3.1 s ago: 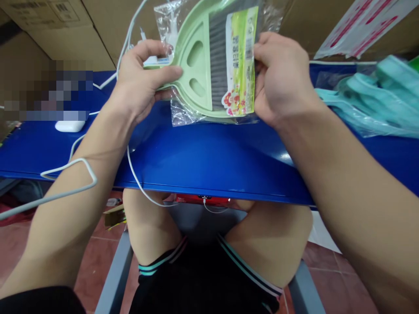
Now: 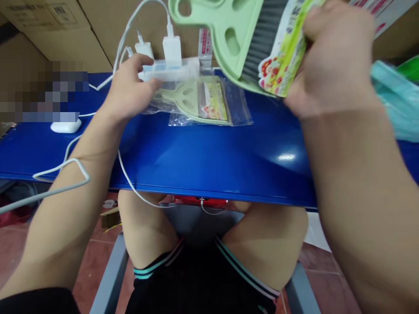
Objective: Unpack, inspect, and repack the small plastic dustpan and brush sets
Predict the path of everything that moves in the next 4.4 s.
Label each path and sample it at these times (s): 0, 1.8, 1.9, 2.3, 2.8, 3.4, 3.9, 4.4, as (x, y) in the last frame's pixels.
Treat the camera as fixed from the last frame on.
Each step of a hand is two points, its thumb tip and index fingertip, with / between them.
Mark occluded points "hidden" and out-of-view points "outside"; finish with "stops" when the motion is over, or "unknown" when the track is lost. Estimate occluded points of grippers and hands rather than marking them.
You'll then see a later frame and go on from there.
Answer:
light green plastic dustpan: hidden (200, 58) (200, 59) (194, 51) (196, 54) (198, 59) stops
clear plastic packaging bag: (172, 87) (165, 98) stops
left hand: (151, 88)/(155, 63) (157, 72)/(167, 52) (158, 70)/(167, 52) (157, 64)/(164, 52) (158, 65)/(166, 51) (157, 68)/(167, 53) (157, 71)/(166, 53) (157, 74)/(166, 54)

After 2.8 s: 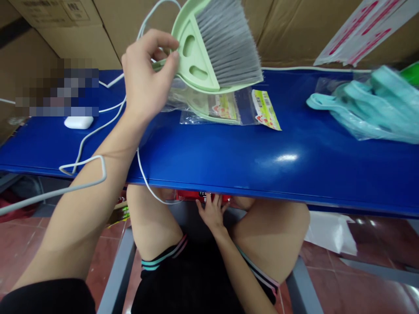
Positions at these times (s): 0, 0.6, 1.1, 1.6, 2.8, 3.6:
light green plastic dustpan: (209, 54) (211, 58) (210, 57) (211, 59) (233, 49) (237, 52)
green hand brush with grey bristles: (209, 47) (210, 51) (210, 51) (211, 52) (238, 37) (240, 41)
left hand: (171, 63)/(180, 50) (171, 67)/(181, 52) (170, 69)/(180, 52) (170, 72)/(180, 53) (164, 3)/(173, 39) (153, 3)/(175, 32)

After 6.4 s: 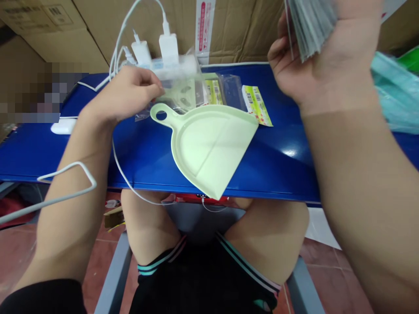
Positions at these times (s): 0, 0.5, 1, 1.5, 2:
light green plastic dustpan: (209, 146) (208, 161) (214, 143) (206, 125) (212, 136)
green hand brush with grey bristles: (310, 22) (266, 31) (271, 30) (265, 31) (236, 36)
left hand: (156, 92)/(161, 100) (186, 131)/(189, 119) (180, 119)/(177, 119) (163, 121)/(162, 124) (180, 131)/(163, 132)
right hand: outside outside (268, 2)/outside (270, 2)/outside (246, 19)/(257, 13)

